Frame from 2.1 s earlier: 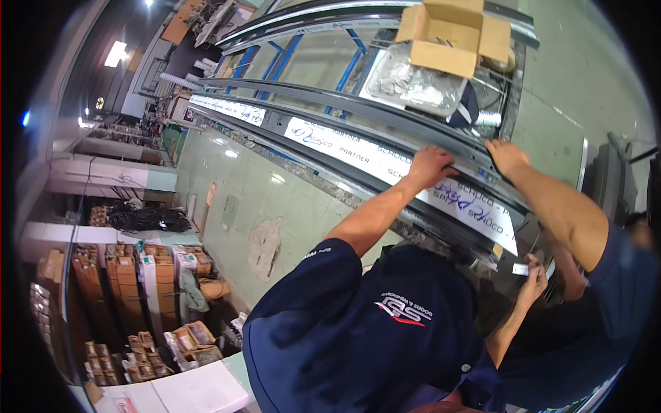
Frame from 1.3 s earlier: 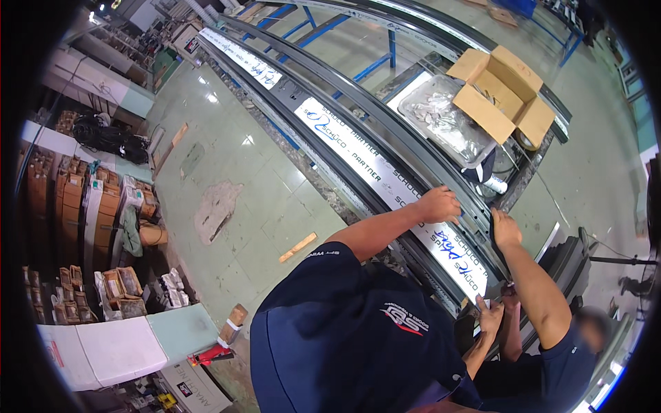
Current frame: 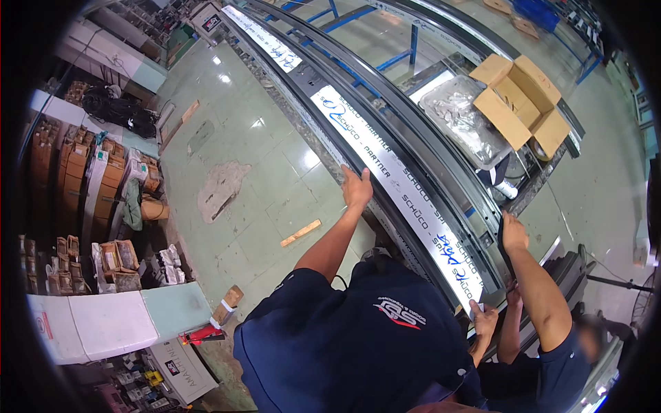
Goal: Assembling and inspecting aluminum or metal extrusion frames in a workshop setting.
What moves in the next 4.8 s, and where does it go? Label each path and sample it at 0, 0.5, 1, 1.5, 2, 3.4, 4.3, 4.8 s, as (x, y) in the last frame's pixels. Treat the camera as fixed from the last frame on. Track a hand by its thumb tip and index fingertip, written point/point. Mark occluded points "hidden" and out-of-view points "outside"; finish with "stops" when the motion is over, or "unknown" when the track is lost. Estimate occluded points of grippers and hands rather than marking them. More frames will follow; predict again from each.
small silver metal connector block: (480, 308) (479, 309) (477, 313) (476, 317) (500, 313) (477, 320) (492, 337) (501, 348)
dark grey aluminum profile: (413, 119) (413, 119) (436, 154) (435, 156) (462, 176) (464, 175) (453, 172) (442, 162)
aluminum profile with white printed film: (380, 163) (374, 162) (383, 179) (406, 187) (407, 197) stops
left hand: (366, 172)/(340, 166) (428, 178)/(440, 142) (434, 173)/(448, 130) (451, 190)/(473, 149) (496, 214)/(502, 197) (498, 215)/(499, 202) (502, 210)/(502, 197) (492, 201)/(496, 186)
right hand: (472, 302)/(477, 311) (506, 225)/(504, 213) (466, 311)/(470, 312) (475, 307)/(470, 317) (506, 309)/(505, 312) (476, 318)/(469, 323) (469, 384)/(467, 389) (512, 342)/(505, 349)

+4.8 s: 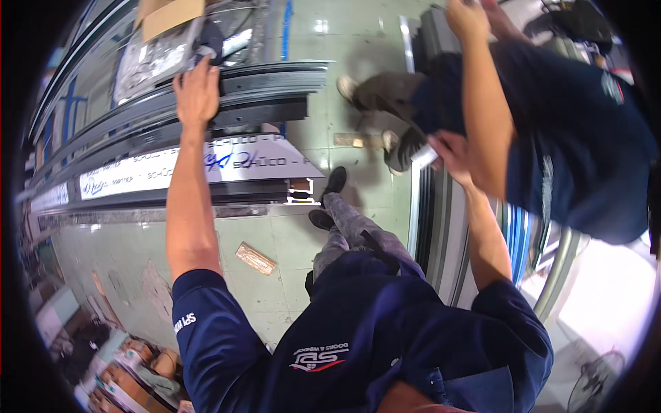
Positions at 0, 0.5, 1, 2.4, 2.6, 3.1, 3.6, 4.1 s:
small silver metal connector block: (424, 157) (409, 106) (433, 43) (363, 21) (353, 48) (342, 85) (344, 80) (343, 88)
dark grey aluminum profile: (170, 101) (182, 88) (179, 89) (213, 67) (238, 67) (264, 72) (256, 71) (255, 70)
left hand: (214, 69)/(208, 56) (220, 66)/(215, 53) (224, 69)/(218, 57) (221, 75)/(204, 62) (250, 68)/(226, 52) (269, 70)/(242, 53) (264, 71)/(240, 54) (263, 66)/(236, 53)
right hand: (429, 139)/(432, 153) (431, 108)/(419, 108) (453, 64)/(449, 51) (378, 15)/(357, 12) (368, 41)/(352, 41) (351, 93)/(340, 80) (347, 86)/(342, 73) (345, 91)/(343, 81)

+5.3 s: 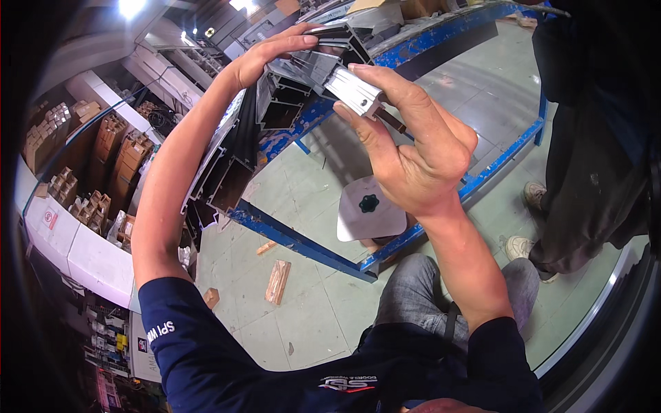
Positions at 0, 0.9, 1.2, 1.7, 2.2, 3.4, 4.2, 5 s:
small silver metal connector block: (352, 91) (373, 98) (381, 98) (380, 94) (375, 94) (375, 99) (404, 79) (406, 136)
left hand: (310, 39)/(327, 32) (298, 31)/(318, 14) (307, 32)/(322, 19) (307, 30)/(321, 18) (306, 30)/(318, 16) stops
right hand: (348, 107)/(363, 65) (366, 116)/(377, 68) (367, 115)/(386, 68) (365, 114)/(380, 62) (362, 115)/(375, 62) (370, 121)/(383, 70) (403, 95)/(413, 40) (425, 99)/(401, 100)

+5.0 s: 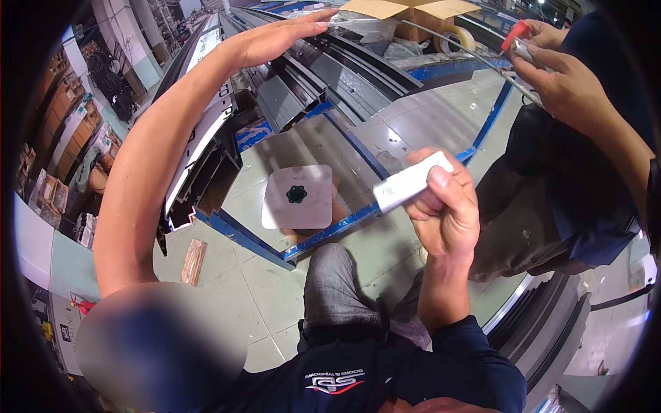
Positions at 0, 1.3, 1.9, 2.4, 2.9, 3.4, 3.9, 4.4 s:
small silver metal connector block: (412, 182) (403, 151) (402, 150) (402, 149) (401, 150) (399, 146) stops
dark grey aluminum profile: (320, 57) (324, 58) (323, 57) (322, 61) (322, 63) (325, 62) (311, 53) (302, 54)
left hand: (324, 27)/(333, 8) (327, 28)/(333, 10) (328, 29)/(333, 11) (326, 27)/(333, 19) (324, 30)/(336, 14) (328, 29)/(335, 11) outside (282, 7)/outside
right hand: (442, 164)/(411, 147) (386, 167)/(422, 143) (380, 166)/(419, 140) (381, 163)/(418, 140) (377, 166)/(416, 141) (375, 159)/(410, 135) stops

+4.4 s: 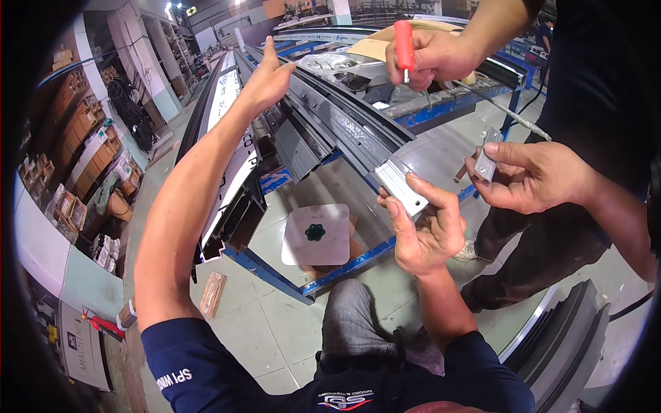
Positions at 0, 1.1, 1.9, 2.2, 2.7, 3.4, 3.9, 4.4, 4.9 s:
small silver metal connector block: (401, 189) (400, 188) (352, 366) (354, 361) (370, 307) (375, 294) (389, 276) (402, 274) (399, 289)
dark grey aluminum profile: (315, 101) (316, 104) (317, 102) (315, 101) (311, 102) (323, 102) (325, 103) (332, 104) (341, 105)
left hand: (294, 57)/(272, 38) (279, 82)/(266, 66) (282, 79)/(271, 68) (281, 80)/(270, 68) (279, 77)/(264, 67) (297, 57)/(276, 54) (308, 63)/(287, 57) unknown
right hand: (385, 201)/(411, 178) (384, 201)/(410, 178) (342, 355)/(328, 359) (360, 360)/(336, 356) (376, 300)/(356, 306) (376, 298)/(371, 294) (389, 278)/(385, 273) (409, 268)/(400, 273) (413, 279)/(401, 284)

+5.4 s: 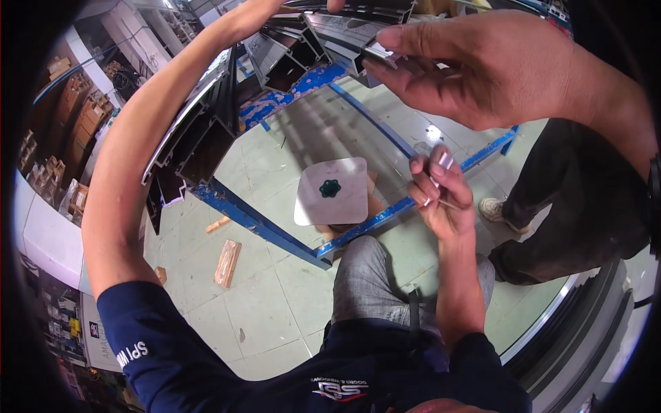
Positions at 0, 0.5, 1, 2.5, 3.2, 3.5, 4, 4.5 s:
small silver metal connector block: (438, 170) (426, 104) hidden hidden hidden hidden hidden hidden
dark grey aluminum profile: (346, 29) (355, 38) (353, 38) (313, 36) (318, 42) (318, 30) (328, 30) (337, 28)
left hand: outside outside outside (278, 24)/(283, 24) (275, 25)/(289, 19) (270, 5)/outside outside (350, 20)/(361, 8)
right hand: (440, 161)/(437, 160) (401, 94)/(391, 94) (396, 94)/(395, 91) (365, 83)/(364, 80) (375, 103)/(371, 99) (372, 97)/(374, 100) (379, 83)/(377, 80) (370, 88)/(377, 86)

